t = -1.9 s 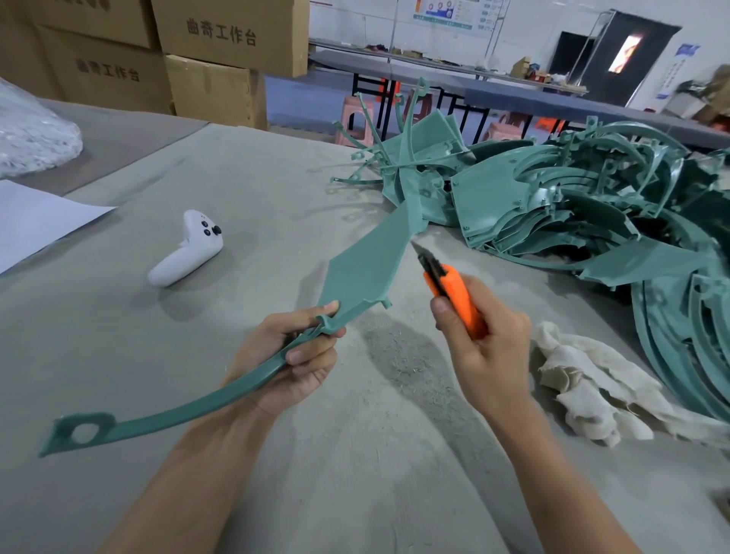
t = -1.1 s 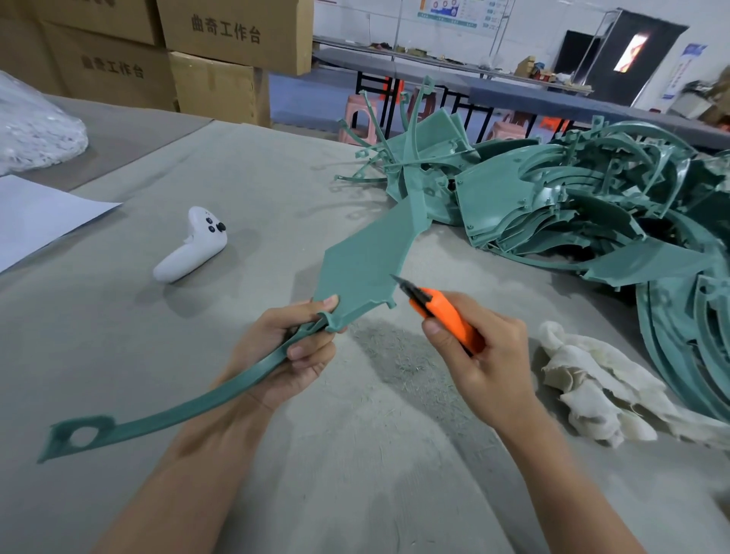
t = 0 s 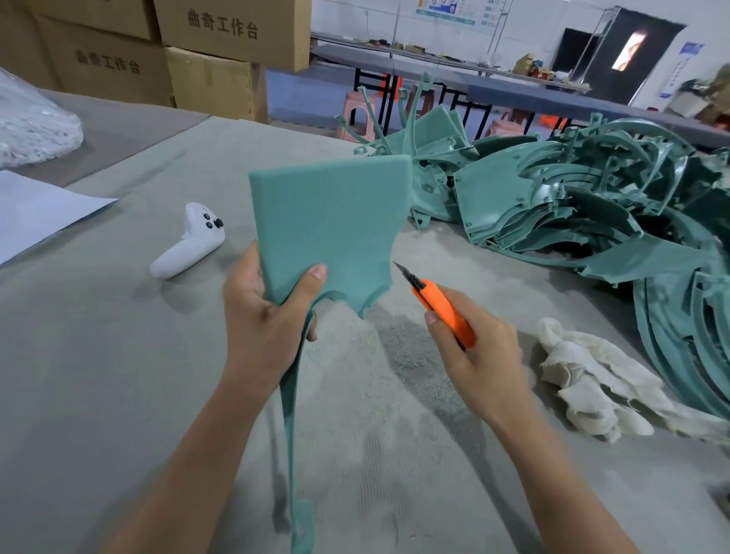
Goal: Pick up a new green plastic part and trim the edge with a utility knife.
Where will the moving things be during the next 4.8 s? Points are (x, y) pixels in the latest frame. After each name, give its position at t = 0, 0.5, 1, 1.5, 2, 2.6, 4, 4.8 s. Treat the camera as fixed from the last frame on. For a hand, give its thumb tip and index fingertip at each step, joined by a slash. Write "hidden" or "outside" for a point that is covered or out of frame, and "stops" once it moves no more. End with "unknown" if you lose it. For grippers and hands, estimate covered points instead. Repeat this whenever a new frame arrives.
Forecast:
green plastic panel with long curved arm: (328, 228) (310, 218) (309, 219) (304, 220) (303, 218) (366, 254) (331, 272) (325, 274)
orange utility knife: (440, 308) (421, 316) (423, 314) (416, 321) (408, 325) (464, 320) (469, 310) (419, 311)
left hand: (316, 264)/(304, 245) (303, 256)/(288, 250) (301, 257)/(285, 253) (299, 258)/(284, 254) (298, 257)/(286, 250) (350, 285)/(342, 284) (338, 293)/(338, 285) (333, 296)/(334, 295)
right hand: (431, 314)/(422, 287) (413, 322)/(407, 294) (416, 320)/(408, 290) (409, 328)/(400, 296) (401, 333)/(389, 300) (407, 313)/(419, 296) (461, 283)/(437, 290) (402, 314)/(399, 294)

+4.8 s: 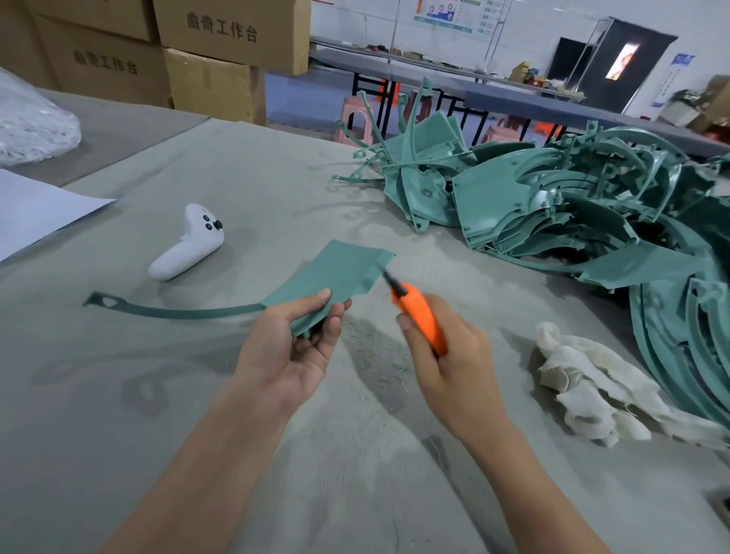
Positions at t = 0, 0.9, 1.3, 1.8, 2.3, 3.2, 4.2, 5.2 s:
orange utility knife: (420, 314) (428, 310) (430, 308) (408, 328) (418, 319) (402, 333) (409, 323) (414, 329)
left hand: (334, 299)/(336, 298) (337, 297)/(338, 293) (336, 298)/(335, 293) (327, 297)/(327, 294) (333, 303)/(334, 300) (324, 294)/(322, 287) (334, 297)/(334, 292) (335, 303)/(331, 301)
right hand: (403, 316)/(400, 297) (415, 310)/(414, 288) (419, 308)/(419, 283) (396, 326)/(393, 301) (402, 316)/(399, 298) (390, 337)/(384, 309) (397, 328)/(390, 298) (399, 331)/(393, 305)

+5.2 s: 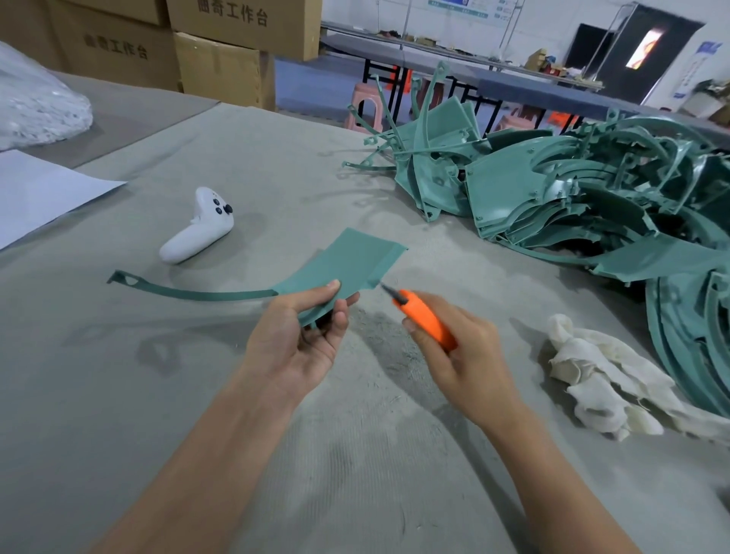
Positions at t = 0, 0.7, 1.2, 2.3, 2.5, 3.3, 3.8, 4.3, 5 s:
green plastic panel with long curved arm: (340, 266) (344, 267) (338, 266) (343, 264) (342, 266) (341, 263) (339, 264) (384, 297) (408, 268)
orange utility knife: (424, 316) (449, 299) (442, 301) (428, 310) (445, 300) (418, 318) (435, 315) (470, 325) (501, 312)
left hand: (345, 289)/(341, 286) (348, 291)/(346, 287) (345, 288)/(343, 283) (350, 288)/(349, 287) (350, 292)/(350, 289) (347, 285)/(346, 282) (347, 288)/(346, 283) (392, 333)/(391, 319) (400, 302)/(410, 251)
right hand: (410, 318)/(403, 292) (435, 297)/(426, 277) (425, 301)/(423, 276) (416, 307)/(412, 285) (428, 299)/(423, 279) (405, 321)/(402, 292) (414, 310)/(410, 287) (436, 304)/(442, 326) (466, 275)/(459, 291)

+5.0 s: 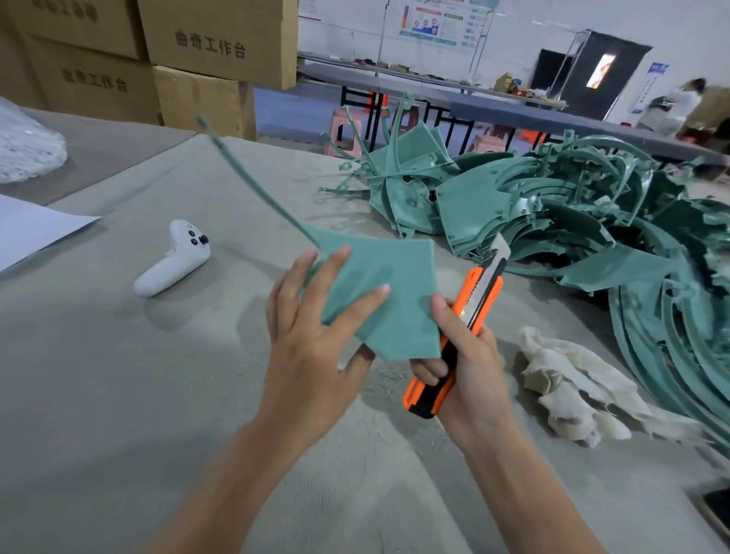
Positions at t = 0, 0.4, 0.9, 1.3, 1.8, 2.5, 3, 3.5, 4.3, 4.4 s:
green plastic panel with long curved arm: (374, 292) (320, 282) (280, 206) (354, 275) (396, 305) (333, 277) (323, 236) (324, 267) stops
orange utility knife: (462, 331) (444, 318) (493, 300) (520, 313) (478, 330) (470, 310) (474, 297) (438, 304) (437, 305) (444, 304)
left hand: (369, 325)/(375, 277) (302, 291)/(304, 273) (241, 218)/(251, 200) (347, 244)/(360, 257) (365, 244)/(339, 282) (318, 286)/(324, 290) (317, 250)/(321, 240) (309, 277)/(309, 256) stops
right hand: (427, 297)/(423, 312) (435, 301)/(411, 290) (471, 296)/(469, 280) (514, 276)/(467, 281) (442, 312)/(469, 325) (462, 292)/(443, 282) (454, 298)/(448, 291) (422, 312)/(420, 294) (419, 314)/(424, 285) (427, 311)/(429, 279)

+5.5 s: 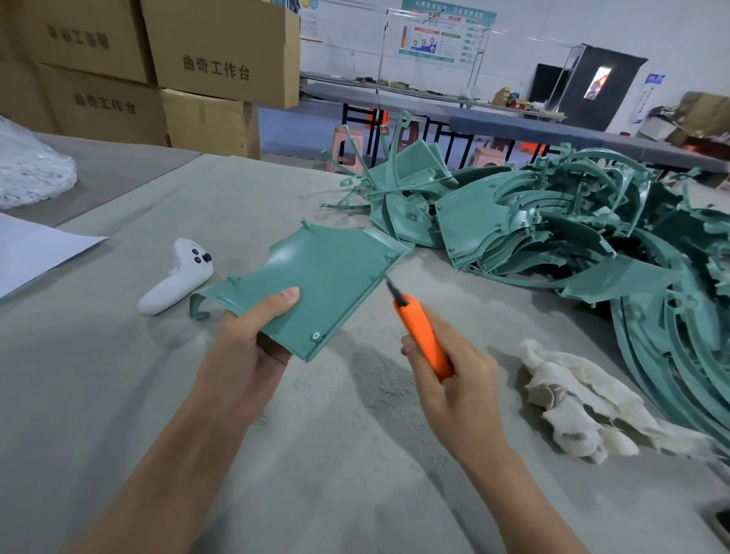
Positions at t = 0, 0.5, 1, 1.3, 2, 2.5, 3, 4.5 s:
green plastic panel with long curved arm: (317, 281) (308, 278) (317, 282) (301, 276) (307, 279) (298, 277) (312, 282) (297, 270)
orange utility knife: (421, 331) (410, 337) (435, 314) (385, 355) (393, 351) (387, 355) (413, 337) (370, 367)
left hand: (297, 294)/(303, 266) (289, 290)/(294, 263) (295, 293)/(302, 266) (284, 287)/(286, 265) (293, 291)/(294, 270) (293, 289)/(285, 266) (296, 292)/(296, 267) (286, 281)/(283, 265)
right hand: (405, 338)/(409, 299) (397, 343)/(398, 307) (415, 326)/(412, 304) (377, 365)/(377, 323) (384, 357)/(384, 317) (378, 361)/(376, 317) (393, 344)/(397, 318) (365, 373)/(358, 330)

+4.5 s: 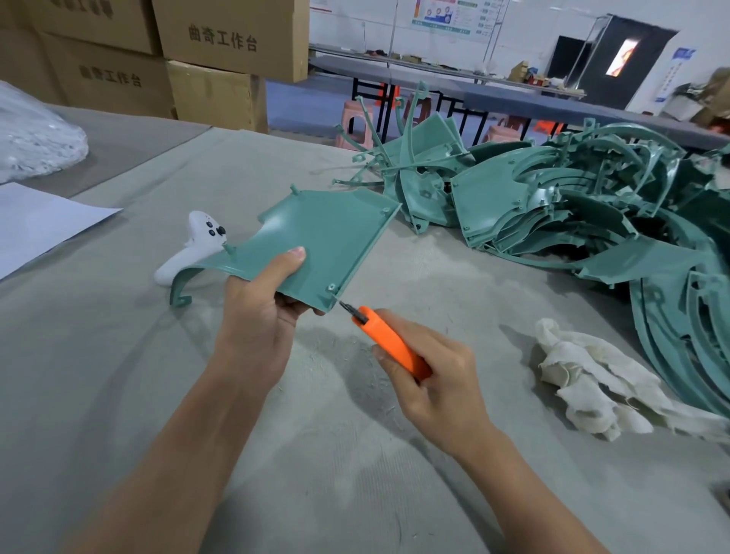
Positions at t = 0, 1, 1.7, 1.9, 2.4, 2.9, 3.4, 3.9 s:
green plastic panel with long curved arm: (316, 240) (310, 241) (314, 244) (319, 246) (341, 257) (341, 258) (341, 258) (330, 255)
orange utility knife: (388, 339) (400, 329) (383, 360) (396, 343) (459, 299) (453, 300) (456, 294) (417, 324)
left hand: (306, 252)/(302, 235) (301, 251)/(298, 230) (305, 256)/(312, 240) (311, 257)/(317, 238) (320, 265)/(321, 235) (323, 267)/(323, 236) (324, 268)/(323, 238) (314, 264)/(315, 240)
right hand: (382, 346)/(376, 302) (383, 336)/(388, 298) (376, 361)/(368, 319) (383, 350)/(382, 306) (443, 307)/(445, 277) (437, 310)/(438, 288) (442, 301)/(441, 278) (408, 329)/(407, 289)

